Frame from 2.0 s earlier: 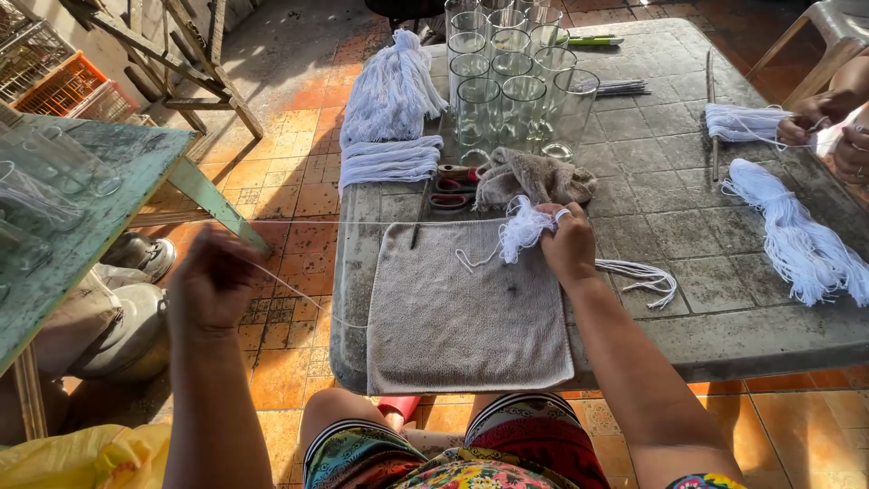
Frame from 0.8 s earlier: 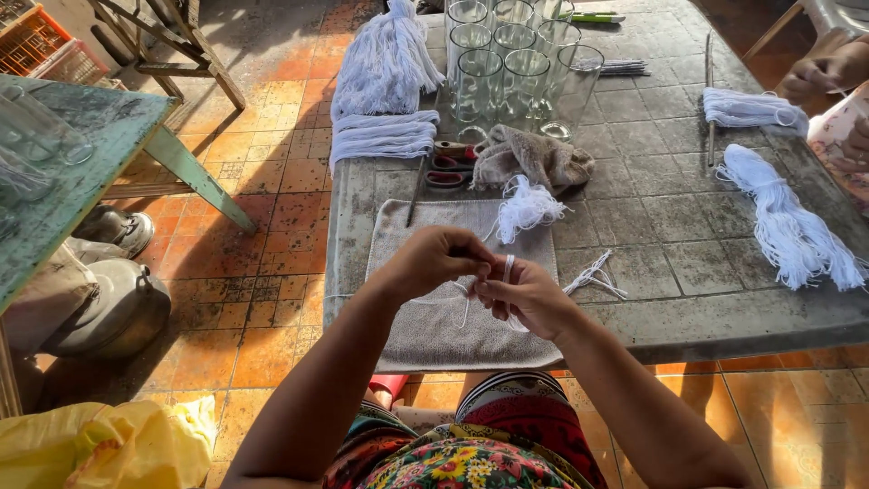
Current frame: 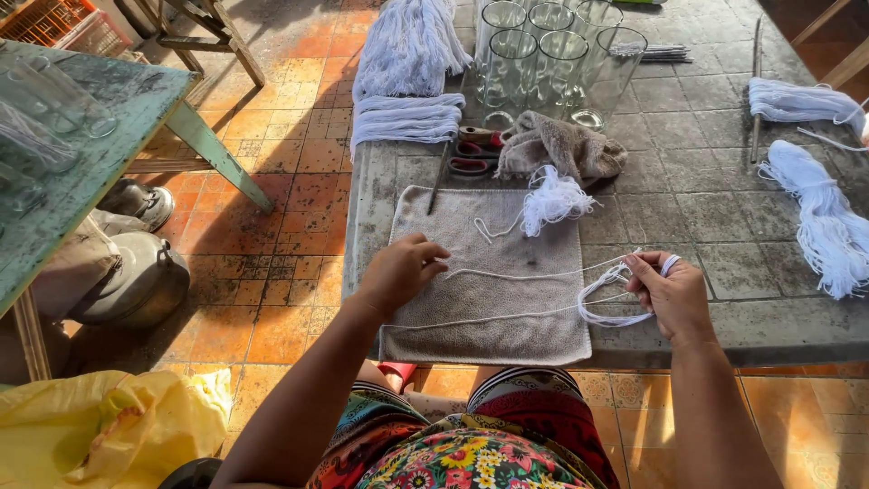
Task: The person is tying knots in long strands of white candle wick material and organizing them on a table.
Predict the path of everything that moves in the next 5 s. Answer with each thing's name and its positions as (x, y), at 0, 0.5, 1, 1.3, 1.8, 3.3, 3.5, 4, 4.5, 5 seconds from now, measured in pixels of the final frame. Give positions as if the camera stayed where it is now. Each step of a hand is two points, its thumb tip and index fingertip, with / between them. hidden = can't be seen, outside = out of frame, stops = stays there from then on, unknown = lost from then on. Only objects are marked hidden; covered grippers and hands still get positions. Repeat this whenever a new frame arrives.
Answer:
bunch of knotted white wicks: (611, 293) (612, 294) (610, 296) (612, 295) (613, 294) (624, 274) (624, 281) (620, 281) (623, 282) (567, 277)
white wick strand: (509, 292) (514, 301) (502, 322) (507, 320) (514, 315) (507, 264) (523, 278) (526, 260) (527, 257) (545, 259)
left hand: (444, 266)/(446, 263) (405, 281)/(405, 282) (374, 333)/(369, 332) (467, 325)/(468, 327) (459, 278)/(451, 277) (532, 264)/(530, 262) (547, 291)/(550, 284) (521, 261)/(523, 257) stops
right hand: (631, 256)/(631, 261) (635, 254)/(637, 262) (631, 255)/(637, 262) (632, 255)/(638, 263) (637, 251)/(637, 264) (561, 254)/(547, 253) (531, 270)/(536, 285) (538, 260)/(533, 261) (539, 260)/(534, 257) (577, 244)/(569, 260)

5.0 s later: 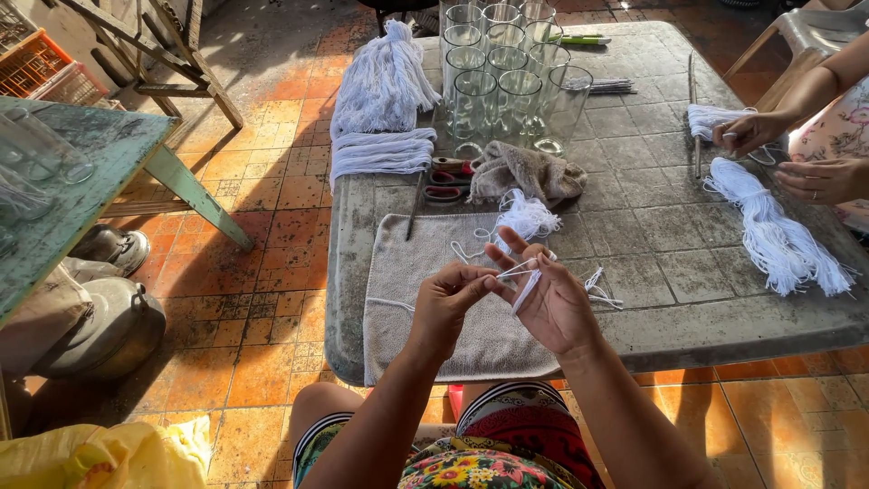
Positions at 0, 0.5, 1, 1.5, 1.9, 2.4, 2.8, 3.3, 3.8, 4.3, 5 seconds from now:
tangled clump of white wick: (527, 217) (527, 217) (518, 225) (522, 229) (540, 219) (547, 210) (549, 226) (565, 233) stops
bunch of knotted white wicks: (532, 287) (623, 257) (635, 292) (633, 291) (641, 289) (609, 274) (603, 273) (610, 270) (532, 262) (576, 297) (578, 300)
white wick strand: (512, 272) (568, 262) hidden hidden hidden hidden hidden hidden hidden hidden hidden
white wick strand: hidden hidden (473, 249) (473, 246) (473, 244) (403, 181) (378, 195) (484, 231) (425, 271) (486, 294) (491, 289)
left hand: (494, 277)/(495, 272) (497, 293)/(503, 284) (453, 252)/(449, 250) (467, 237)/(466, 234) (481, 225)/(487, 228) (287, 162)/(300, 165) (28, 145)/(43, 130) (495, 226)/(499, 227) (523, 267)/(528, 231) (390, 279)/(389, 282) (412, 276)/(409, 277)
right hand: (538, 255)/(533, 271) (697, 219)/(691, 172) (513, 252)/(525, 198) (540, 228)/(531, 214) (560, 223)/(554, 209) (570, 208)/(575, 229) (566, 217)/(584, 239) (494, 254)/(492, 199) (498, 257)/(497, 261) (610, 265)/(606, 271) (623, 271)/(634, 284)

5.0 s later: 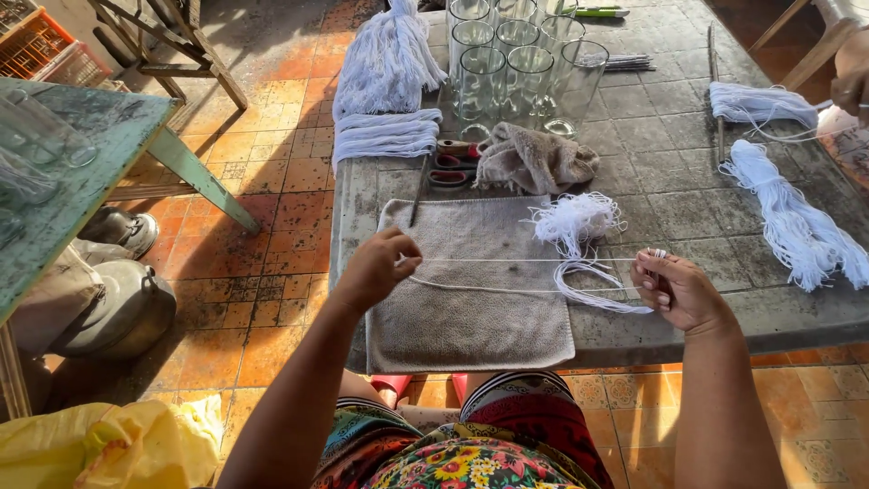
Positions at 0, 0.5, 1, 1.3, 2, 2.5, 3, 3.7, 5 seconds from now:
bunch of knotted white wicks: (592, 288) (591, 289) (623, 288) (601, 273) (585, 267) (587, 279) (582, 264) (555, 272) (642, 279)
white wick strand: (502, 276) (488, 274) (520, 248) (476, 278) (499, 271) (519, 287) (517, 252) (523, 258) hidden
left hand: (421, 262)/(418, 263) (394, 265)/(392, 264) (393, 260)/(389, 258) (414, 236)/(423, 233) (509, 268)/(507, 263) (526, 288)/(529, 282) (507, 256)/(512, 248) (510, 259)/(510, 258) unknown
right hand: (641, 259)/(652, 272) (627, 260)/(627, 270) (690, 242)/(680, 237) (582, 256)/(584, 252) (518, 261)/(517, 261) (518, 270)/(529, 282) (516, 257)/(520, 256) (550, 244)/(539, 259) (557, 234)/(584, 197)

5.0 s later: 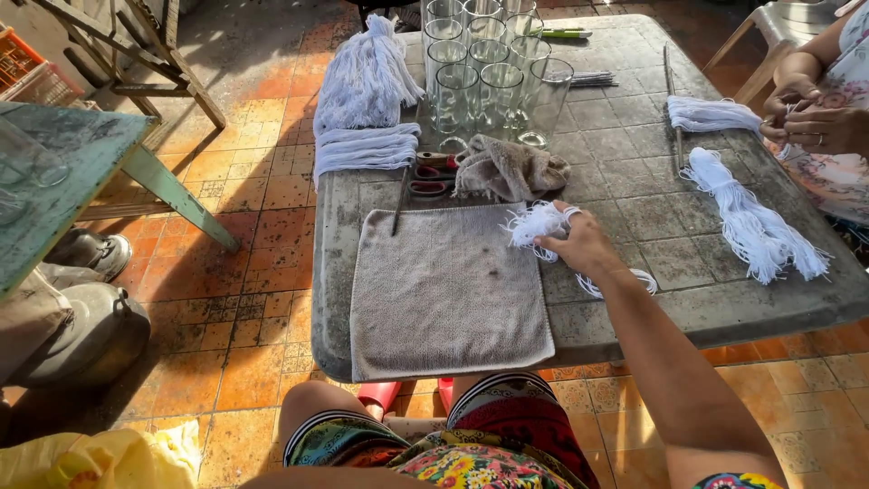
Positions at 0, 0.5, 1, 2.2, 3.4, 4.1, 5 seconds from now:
tangled clump of white wick: (536, 225) (537, 227) (528, 233) (534, 240) (567, 250) stops
bunch of knotted white wicks: (614, 283) (630, 284) (591, 286) (572, 286) (490, 262) (531, 263) (598, 309)
white wick strand: hidden hidden hidden (463, 235) (404, 277) (449, 261) (492, 298)
right hand: (533, 242)/(557, 207) (542, 231)/(559, 215) (532, 230)/(535, 218) (556, 238)/(555, 226) (463, 280)/(454, 261) (499, 273)/(492, 273) (614, 268)/(607, 263)

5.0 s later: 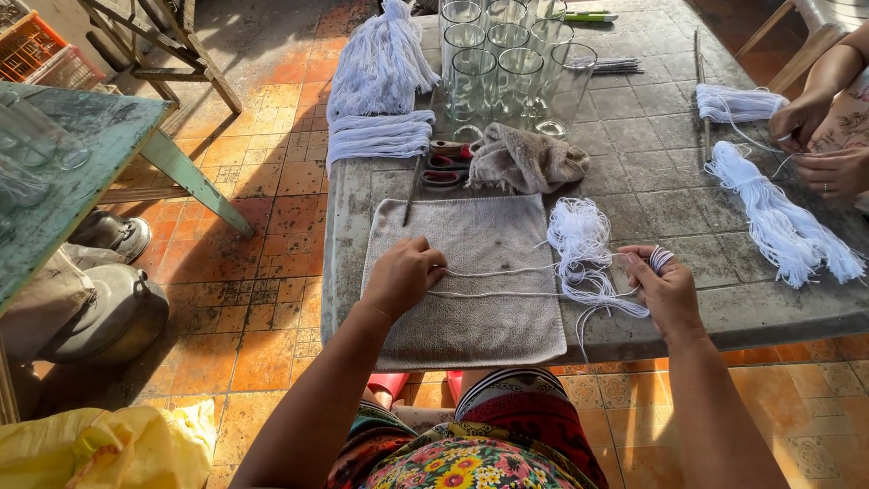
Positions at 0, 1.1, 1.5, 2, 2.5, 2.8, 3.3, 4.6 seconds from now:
bunch of knotted white wicks: (611, 297) (606, 300) (660, 274) (532, 265) (540, 270) (514, 270) (516, 269) (511, 281)
white wick strand: (502, 283) (498, 278) (502, 248) (468, 288) (468, 300) (464, 285) (471, 267) (486, 274)
left hand: (446, 269)/(441, 270) (394, 284)/(389, 279) (387, 275)/(380, 272) (479, 269)/(483, 255) (471, 280)/(467, 283) (474, 285)/(475, 283) (464, 266)/(465, 264) (471, 274)/(473, 275)
right hand: (629, 255)/(622, 251) (645, 256)/(639, 235) (670, 218)/(709, 176) (480, 272)/(513, 209) (484, 280)/(524, 215) (490, 278)/(491, 279) (482, 278)/(477, 278) (516, 263)/(509, 279)

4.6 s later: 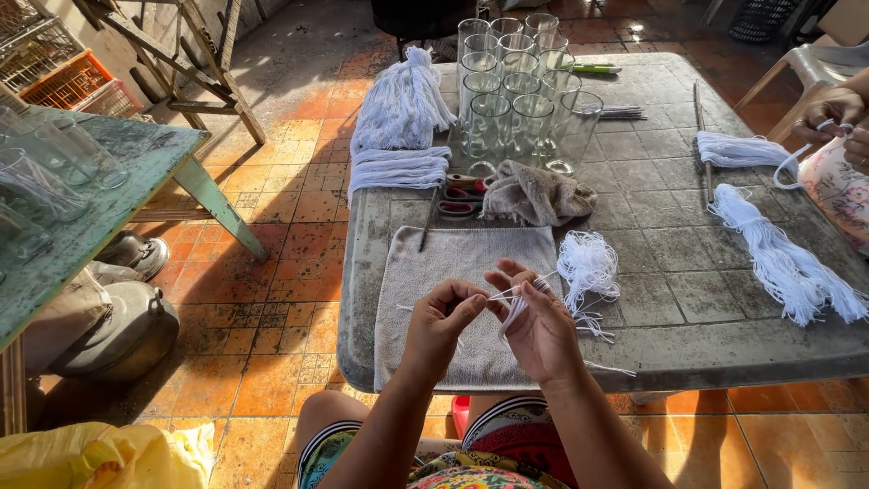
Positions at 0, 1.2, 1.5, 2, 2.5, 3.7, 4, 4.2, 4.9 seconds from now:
bunch of knotted white wicks: (523, 302) (754, 338) (737, 320) (741, 322) (604, 306) (590, 325) (590, 325) (590, 325) (652, 320)
white wick strand: hidden hidden hidden (488, 223) (445, 271) (481, 307) (489, 308) (487, 311) (530, 287)
left hand: (485, 295)/(487, 296) (531, 298)/(537, 299) (577, 264)/(567, 266) (372, 177)/(373, 184) (482, 303)/(490, 293) (404, 299)/(403, 295) (410, 309)/(403, 310) (408, 321)/(402, 322) (403, 312)/(396, 307)
right hand: (527, 285)/(521, 300) (860, 238)/(860, 250) (592, 288)/(620, 232) (627, 275)/(634, 246) (512, 322)/(505, 269) (623, 284)/(624, 287) (622, 284)/(623, 287) (620, 285)/(622, 288) (691, 267)/(721, 243)

